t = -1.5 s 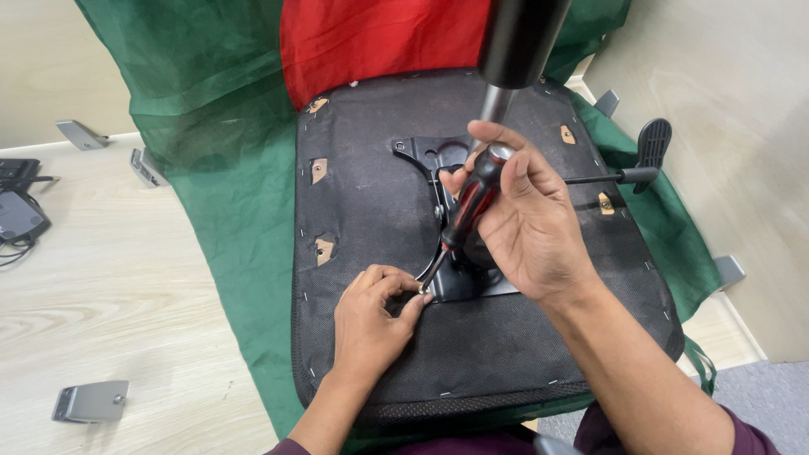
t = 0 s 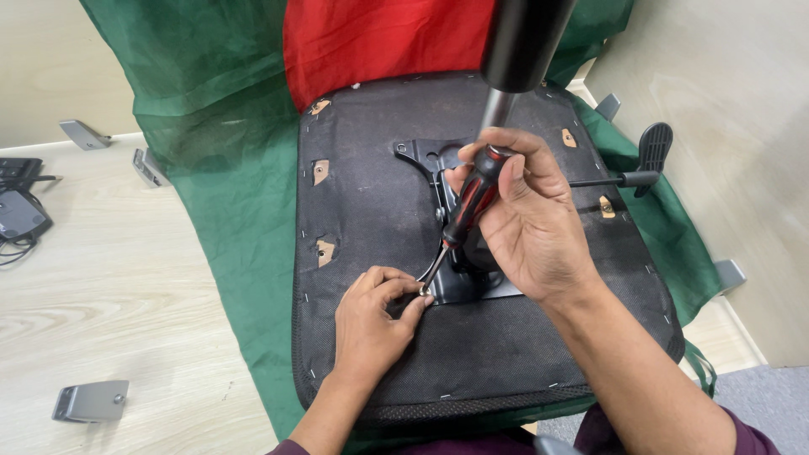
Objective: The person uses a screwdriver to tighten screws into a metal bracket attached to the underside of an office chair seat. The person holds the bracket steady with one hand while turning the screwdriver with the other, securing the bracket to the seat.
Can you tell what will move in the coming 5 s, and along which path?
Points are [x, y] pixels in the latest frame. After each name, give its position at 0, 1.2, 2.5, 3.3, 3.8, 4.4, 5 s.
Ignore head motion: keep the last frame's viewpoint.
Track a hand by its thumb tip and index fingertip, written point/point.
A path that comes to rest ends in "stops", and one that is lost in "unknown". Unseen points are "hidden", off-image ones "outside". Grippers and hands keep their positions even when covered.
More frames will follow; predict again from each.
right hand: [515, 158]/[491, 138] [512, 163]/[483, 133] [496, 167]/[483, 145] [492, 172]/[481, 141] [519, 158]/[491, 142] [521, 152]/[495, 138] [515, 158]/[501, 145]

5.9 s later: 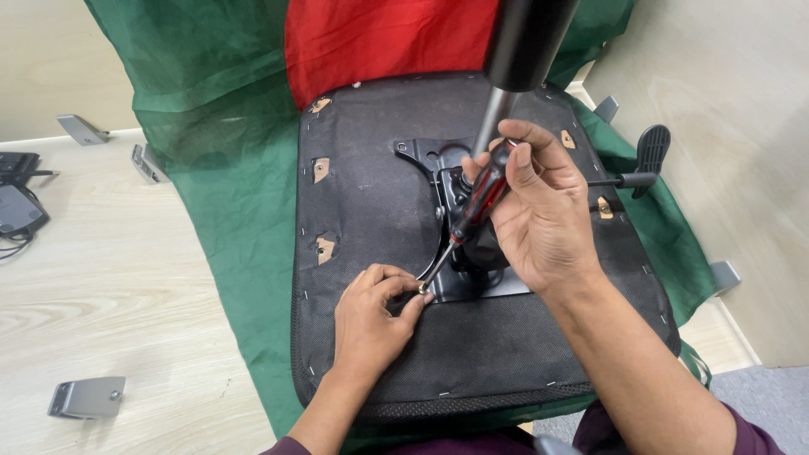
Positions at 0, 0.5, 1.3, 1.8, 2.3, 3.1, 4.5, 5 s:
right hand: [523, 148]/[506, 132] [522, 148]/[497, 134] [537, 146]/[496, 140] [534, 145]/[494, 131] [510, 153]/[496, 133] [528, 145]/[496, 122] [522, 156]/[504, 134] [524, 157]/[489, 122]

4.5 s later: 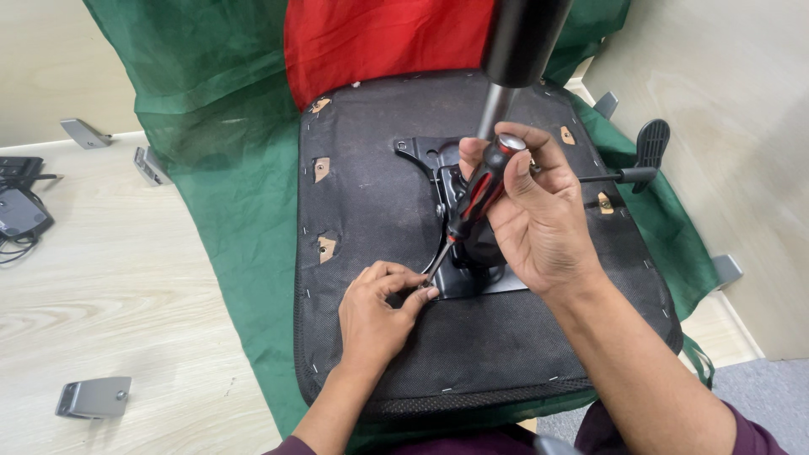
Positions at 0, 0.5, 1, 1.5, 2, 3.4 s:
left hand: [433, 292]/[422, 280] [440, 293]/[419, 287] [434, 292]/[424, 284] [443, 289]/[415, 296] [435, 295]/[425, 283] [435, 297]/[426, 282]
right hand: [520, 154]/[502, 132] [522, 155]/[487, 121] [518, 158]/[487, 123] [524, 156]/[484, 124] [530, 150]/[496, 132] [523, 151]/[504, 126]

